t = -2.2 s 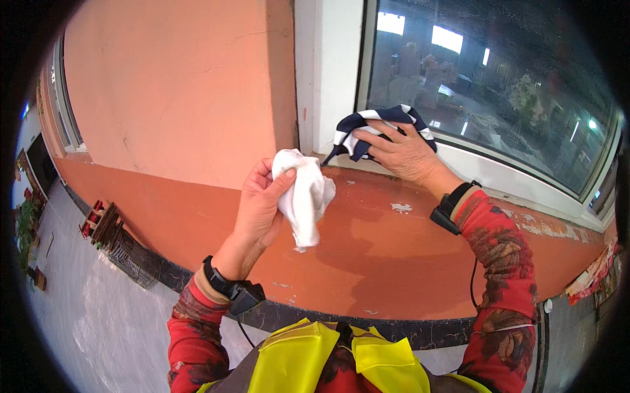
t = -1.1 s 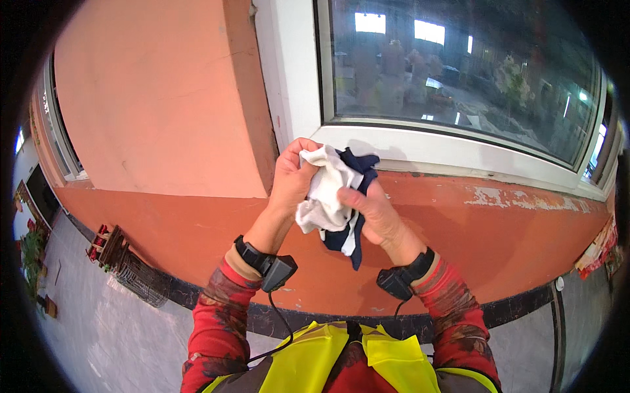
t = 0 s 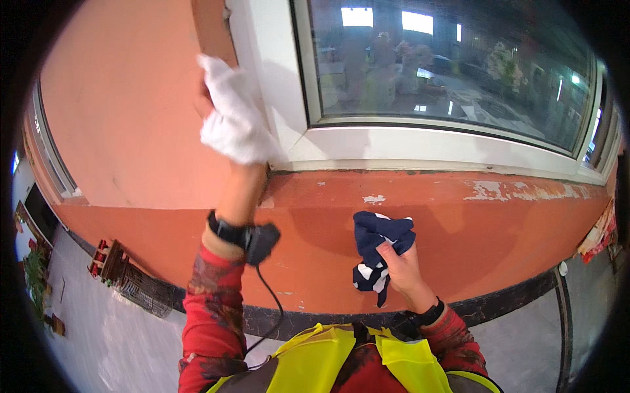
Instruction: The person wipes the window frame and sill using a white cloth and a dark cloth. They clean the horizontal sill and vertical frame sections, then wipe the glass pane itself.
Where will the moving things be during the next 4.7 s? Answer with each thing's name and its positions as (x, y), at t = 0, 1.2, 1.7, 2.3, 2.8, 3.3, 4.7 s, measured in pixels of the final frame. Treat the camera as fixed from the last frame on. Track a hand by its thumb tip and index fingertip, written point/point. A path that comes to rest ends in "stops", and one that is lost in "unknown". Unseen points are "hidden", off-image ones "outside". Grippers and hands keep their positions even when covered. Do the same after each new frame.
white cloth: (234, 116) (354, 123) (327, 52) (306, 129) (299, 132) (290, 135) (296, 106)
navy and white striped cloth: (379, 248) (424, 261) (459, 101) (529, 137) (444, 141) (510, 149) (557, 120)
left hand: (252, 91)/(224, 65) (361, 132)/(394, 132) (353, 62)/(362, 26) (320, 140)/(341, 119) (312, 140)/(329, 122) (303, 141)/(317, 123) (304, 106)/(321, 83)
right hand: (377, 242)/(369, 225) (424, 251)/(421, 240) (424, 97)/(464, 94) (511, 127)/(529, 132) (440, 172)/(439, 166) (476, 150)/(481, 159) (541, 102)/(546, 102)

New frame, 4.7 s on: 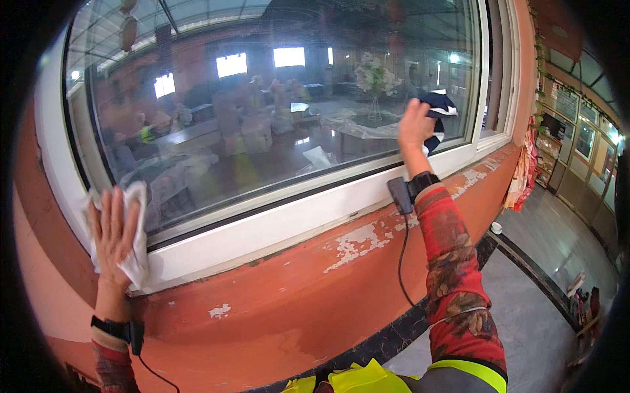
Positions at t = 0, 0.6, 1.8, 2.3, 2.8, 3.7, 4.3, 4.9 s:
white cloth: (118, 234) (273, 45) outside (327, 61) (262, 100) (333, 185) (377, 179) (396, 172)
navy and white striped cloth: (435, 116) (387, 72) (467, 75) (365, 118) (468, 148) (473, 155) (440, 145) (487, 89)
left hand: (128, 227)/(131, 198) (300, 50)/(321, 11) outside (350, 81)/(375, 51) (278, 115)/(306, 76) (332, 199)/(360, 182) (381, 191)/(407, 175) (401, 185)/(419, 173)
right hand: (409, 104)/(417, 101) (379, 103)/(391, 73) (452, 78)/(464, 72) (350, 155)/(352, 130) (451, 140)/(463, 138) (459, 136)/(471, 144) (427, 164)/(429, 143) (468, 85)/(480, 80)

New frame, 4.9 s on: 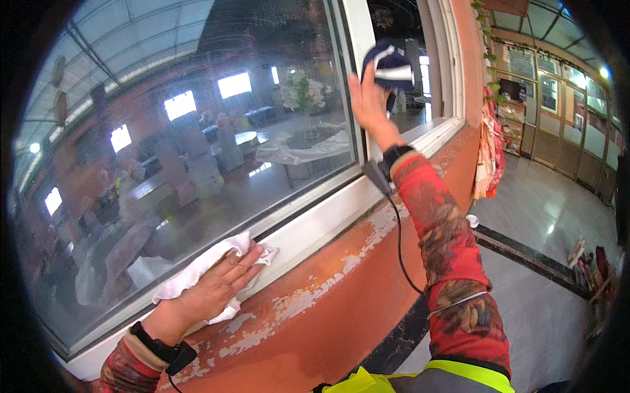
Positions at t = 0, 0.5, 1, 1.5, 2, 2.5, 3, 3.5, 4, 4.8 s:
white cloth: (217, 275) (295, 214) (116, 69) hidden hidden hidden hidden hidden (94, 381) (85, 372)
navy and white striped cloth: (388, 71) (334, 28) (358, 5) outside hidden outside outside hidden (69, 347) (277, 257)
left hand: (232, 289)/(260, 263) (309, 227)/(336, 200) (140, 66)/(157, 14) unknown
right hand: (350, 77)/(373, 60) (298, 64)/(303, 27) (314, 19)/outside (132, 19)/outside unknown

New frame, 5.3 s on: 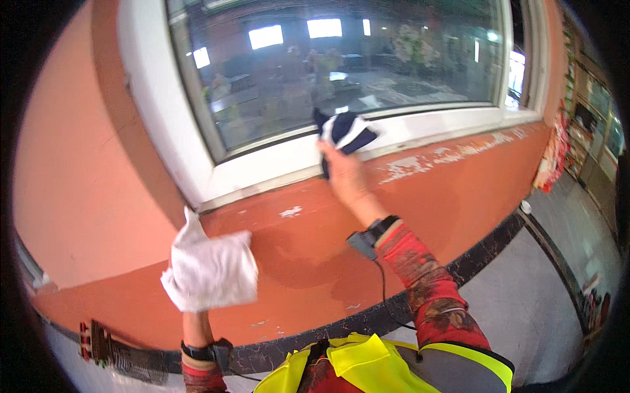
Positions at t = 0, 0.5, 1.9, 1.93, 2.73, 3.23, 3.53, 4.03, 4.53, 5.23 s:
white cloth: (210, 267) (210, 346) (218, 364) (218, 364) (216, 367) (211, 344) (180, 315) (220, 227) (241, 221) (235, 218)
navy and white striped cloth: (345, 135) (216, 176) (195, 193) (199, 197) (209, 211) (195, 177) (229, 173) (255, 210) (365, 161) (385, 153)
left hand: (183, 242)/(184, 225) (194, 324)/(198, 314) (208, 360)/(216, 352) (207, 360)/(215, 352) (206, 362)/(215, 357) (194, 345)/(204, 342) (165, 325)/(177, 323) (223, 216)/(221, 205) (260, 244)/(256, 211) (243, 227)/(243, 216)
right hand: (332, 159)/(319, 145) (221, 203)/(205, 189) (189, 187)/(190, 188) (192, 191)/(193, 192) (216, 212)/(217, 213) (197, 173)/(192, 173) (242, 171)/(235, 173) (272, 214)/(270, 210) (368, 170)/(372, 177) (374, 169)/(379, 171)

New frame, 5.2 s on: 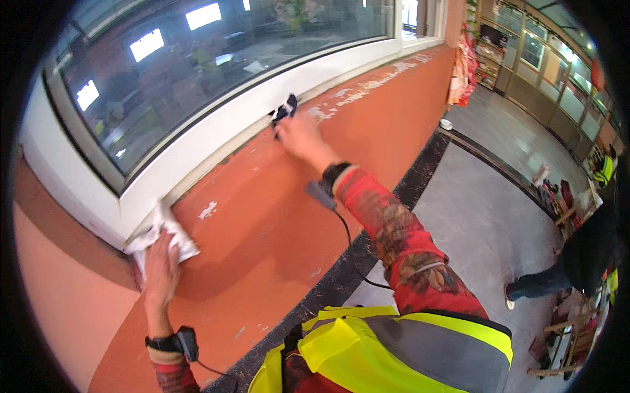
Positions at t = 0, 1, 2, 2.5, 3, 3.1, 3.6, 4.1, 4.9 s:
white cloth: (162, 241) (179, 209) (321, 109) (354, 92) (379, 79) (378, 80) (402, 72) (402, 75) (410, 48)
navy and white striped cloth: (283, 114) (348, 85) (371, 73) (405, 60) (385, 68) (395, 62) (391, 66) (400, 63) (426, 51)
left hand: (174, 247)/(169, 236) (184, 216)/(184, 210) (333, 109)/(325, 110) (352, 92)/(343, 87) (385, 82)/(378, 78) (384, 82)/(376, 78) (407, 75)/(402, 71) (407, 79)/(402, 70) (408, 52)/(407, 45)
right hand: (277, 133)/(283, 134) (350, 96)/(348, 97) (377, 82)/(374, 83) (409, 64)/(406, 64) (396, 72)/(392, 72) (404, 65)/(400, 66) (404, 72)/(401, 71) (410, 71)/(406, 68) (428, 56)/(427, 55)

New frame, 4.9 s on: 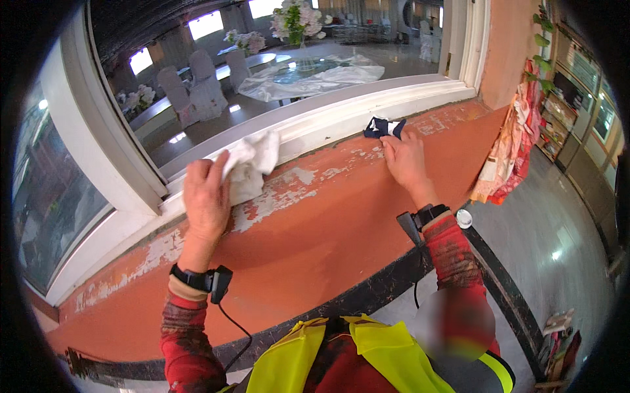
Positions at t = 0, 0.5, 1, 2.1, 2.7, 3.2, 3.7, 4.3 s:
white cloth: (246, 165) (278, 193) (292, 176) (371, 154) stops
navy and white striped cloth: (384, 129) (345, 142) (435, 110) (419, 116) (431, 119) (436, 116) (440, 115) (450, 119)
left hand: (226, 185)/(227, 161) (280, 208)/(286, 186) (277, 195)/(283, 177) (359, 172)/(367, 154) (357, 154)/(358, 144) (357, 157)/(361, 143) stops
right hand: (385, 144)/(386, 140) (355, 161)/(350, 157) (429, 120)/(430, 125) (434, 127)/(431, 125) (448, 124)/(445, 124) (453, 120)/(449, 119) (456, 120)/(452, 119) (465, 122)/(463, 120)

